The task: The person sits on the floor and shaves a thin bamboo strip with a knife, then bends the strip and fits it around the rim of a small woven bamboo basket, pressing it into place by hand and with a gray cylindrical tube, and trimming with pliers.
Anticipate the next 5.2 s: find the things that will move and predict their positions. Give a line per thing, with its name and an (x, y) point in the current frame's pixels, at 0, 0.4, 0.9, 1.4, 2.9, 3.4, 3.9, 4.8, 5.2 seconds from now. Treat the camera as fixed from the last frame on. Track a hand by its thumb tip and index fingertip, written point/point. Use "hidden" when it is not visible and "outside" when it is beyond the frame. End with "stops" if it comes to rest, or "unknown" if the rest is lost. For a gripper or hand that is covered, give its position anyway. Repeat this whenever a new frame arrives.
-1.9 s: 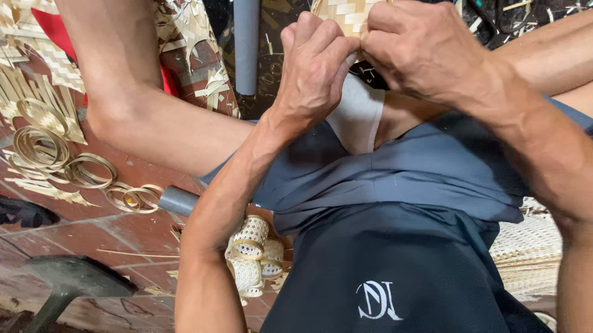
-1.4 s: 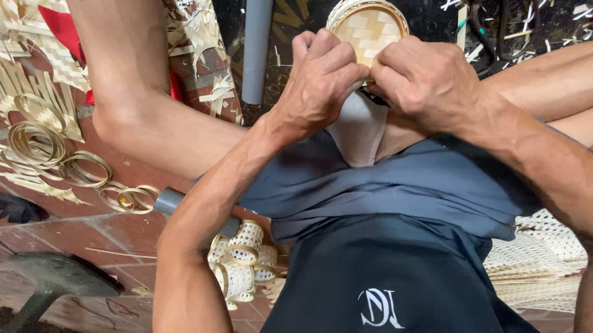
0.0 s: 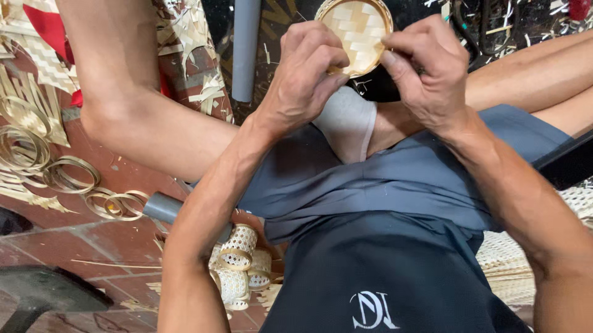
small woven bamboo basket: (354, 35) (352, 36) (352, 37) (343, 27) (342, 30) (342, 32) (341, 31) (346, 46) (339, 37)
left hand: (344, 78)/(345, 61) (335, 82)/(337, 70) (334, 77)/(339, 70) (335, 77)/(342, 66) (346, 74)/(352, 54) (343, 77)/(350, 58) (345, 75)/(350, 57) (339, 76)/(349, 59) (336, 76)/(350, 51)
right hand: (377, 60)/(382, 50) (364, 74)/(371, 65) (362, 69)/(371, 65) (369, 53)/(365, 45) unknown

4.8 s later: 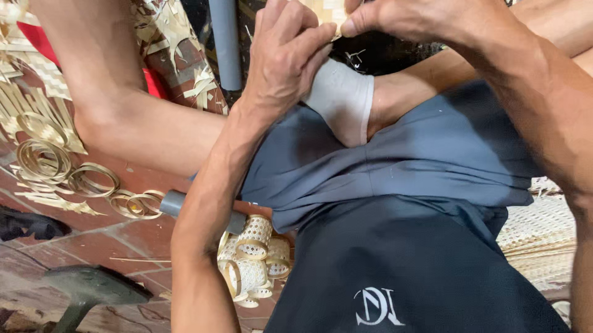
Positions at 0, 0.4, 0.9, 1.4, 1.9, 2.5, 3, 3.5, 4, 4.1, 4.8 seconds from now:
small woven bamboo basket: (332, 14) (322, 5) (317, 40) (327, 40) (334, 52) (288, 67) (296, 3) (276, 83) (293, 100) (294, 100) (289, 79)
dark metal pliers: hidden hidden hidden hidden hidden hidden outside (421, 82) (403, 93) (405, 94) (403, 62)
left hand: (327, 49)/(334, 28) (323, 49)/(333, 19) (305, 51)/(302, 23) (326, 43)/(322, 23) (341, 110)/(347, 93) (329, 114)/(242, 27) (342, 57)/outside (332, 104)/(284, 56) (335, 124)/(304, 68) (341, 129)/(305, 67) (334, 119)/(254, 53)
right hand: (346, 29)/(353, 25) (348, 20)/(349, 20) (352, 32)/(335, 5) (369, 28)/(351, 7) (371, 58)/(367, 24) unknown

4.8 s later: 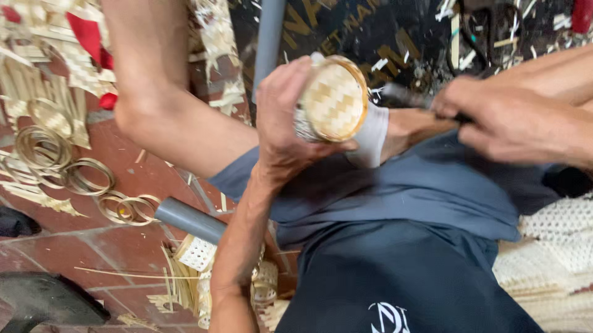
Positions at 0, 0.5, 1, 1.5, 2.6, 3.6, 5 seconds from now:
small woven bamboo basket: (329, 100) outside (353, 57) (357, 63) (363, 69) (361, 67) (363, 22)
dark metal pliers: (422, 102) (452, 51) outside stops
left hand: (360, 141)/(307, 73) (387, 16)/outside (336, 31)/(330, 20) (340, 42)/(332, 37) (346, 35)/(341, 36) (332, 85)/(326, 52) (323, 59)/(320, 24)
right hand: (453, 130)/(446, 111) outside (357, 26)/(356, 16) (361, 31)/(361, 25) (359, 37)/(370, 31) (402, 54)/(387, 42) (415, 55)/(402, 49)

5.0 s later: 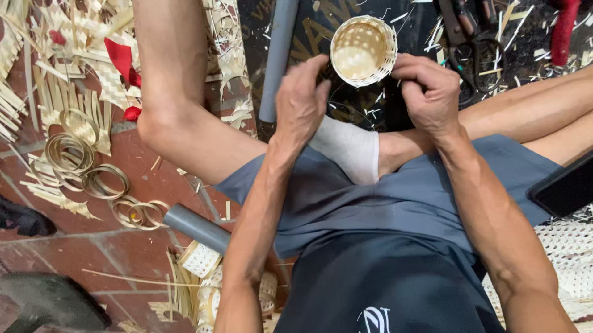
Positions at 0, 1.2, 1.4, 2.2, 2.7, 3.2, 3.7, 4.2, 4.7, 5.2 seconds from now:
small woven bamboo basket: (363, 51) (367, 64) (367, 65) (369, 76) (378, 80) (381, 68) (387, 66) (389, 67) (388, 68) (387, 58)
left hand: (327, 81)/(324, 51) (337, 63)/(338, 50) (339, 64)/(339, 51) (346, 72)/(347, 57) (353, 83)/(352, 64) (359, 54)/(359, 44) (369, 36)/(372, 16) (382, 37)/(373, 34) (376, 36)/(377, 26) (357, 83)/(347, 71)
right hand: (411, 80)/(399, 75) (396, 46)/(388, 41) (392, 48)/(386, 42) (391, 50)/(390, 53) (396, 87)/(404, 69) (399, 60)/(399, 47) (407, 54)/(401, 27) (409, 45)/(404, 35) (401, 45)/(409, 45) (396, 81)/(404, 57)

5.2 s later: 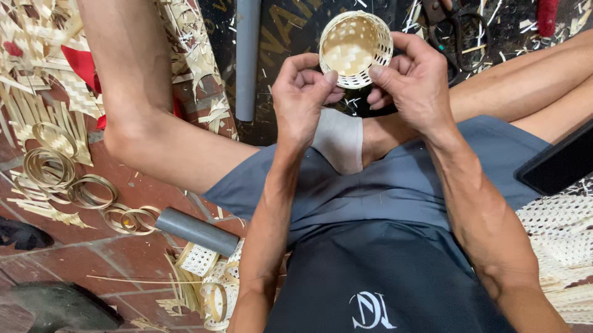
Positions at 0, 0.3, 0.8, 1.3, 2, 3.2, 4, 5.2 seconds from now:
small woven bamboo basket: (356, 49) (351, 45) (351, 45) (359, 45) (349, 50) (371, 44) (367, 45) (374, 41)
long gray plastic tube: (246, 57) (246, 57) (443, 46) (375, 71) (370, 65) (387, 76) (397, 54) (405, 85)
left hand: (333, 73)/(321, 59) (295, 76)/(260, 49) (351, 120)/(321, 57) (358, 92)/(323, 34) (355, 89)/(327, 31) (375, 83)/(341, 26) stops
right hand: (373, 67)/(380, 39) (408, 55)/(417, 25) (529, 5)/outside (440, 46)/(401, 10) (407, 28)/(368, 20) (472, 42)/(436, 4) (450, 6)/(407, 25) (446, 37)/(404, 26)

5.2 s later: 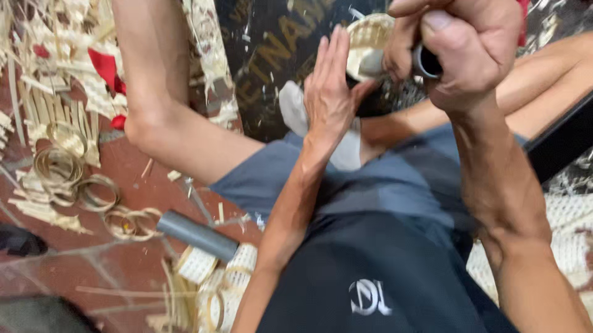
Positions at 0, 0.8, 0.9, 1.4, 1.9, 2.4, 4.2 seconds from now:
small woven bamboo basket: (372, 48) (358, 52) (360, 53) (378, 47) (388, 50) (396, 44) (328, 60)
long gray plastic tube: (403, 62) (397, 65) (394, 54) (410, 66) (487, 44) (438, 52) hidden
left hand: (370, 87)/(343, 31) (371, 81)/(343, 28) (362, 88)/(343, 32) (372, 86)/(351, 27) (379, 78)/(374, 6) (392, 86)/(372, 17) (306, 76)/(290, 59)
right hand: (435, 25)/(401, 17) (428, 18)/(398, 8) (419, 26)/(389, 21) (474, 32)/(444, 22) outside/(545, 47) (494, 12)/outside unknown

